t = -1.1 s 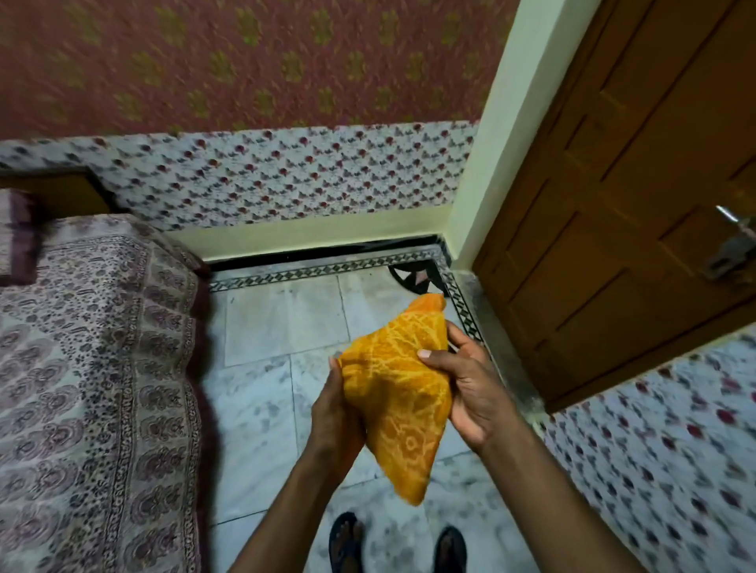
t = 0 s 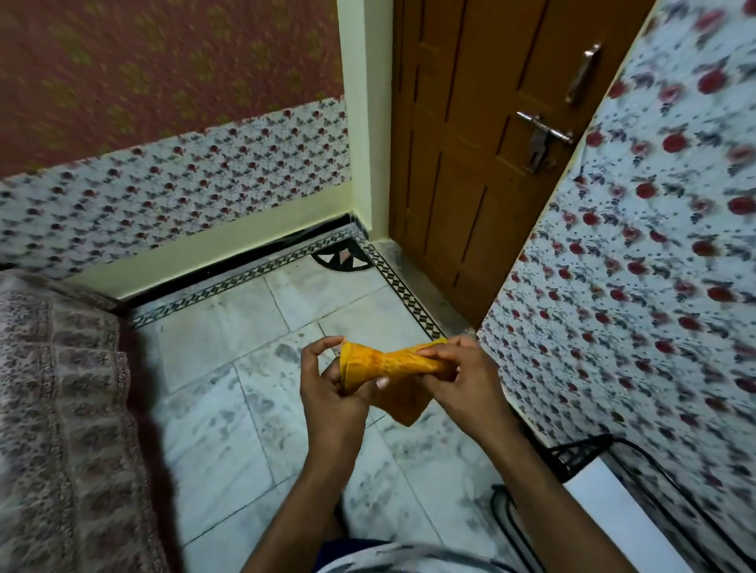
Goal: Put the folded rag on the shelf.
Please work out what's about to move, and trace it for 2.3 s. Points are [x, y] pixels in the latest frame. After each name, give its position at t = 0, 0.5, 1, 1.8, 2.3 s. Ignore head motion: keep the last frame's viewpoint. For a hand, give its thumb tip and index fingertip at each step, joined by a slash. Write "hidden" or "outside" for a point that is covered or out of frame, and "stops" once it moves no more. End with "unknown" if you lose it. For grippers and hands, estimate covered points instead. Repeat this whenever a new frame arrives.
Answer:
yellow-orange patterned rag: [397, 372] [582, 462] outside [643, 538] [598, 510]
left hand: [388, 382]/[342, 342] [558, 453]/[542, 442] [605, 540]/[578, 522] [647, 562]/[622, 525] [606, 534]/[581, 505]
right hand: [422, 374]/[416, 353] [606, 438]/[598, 420] outside/[654, 559] [660, 543]/[659, 515] [619, 514]/[612, 501]

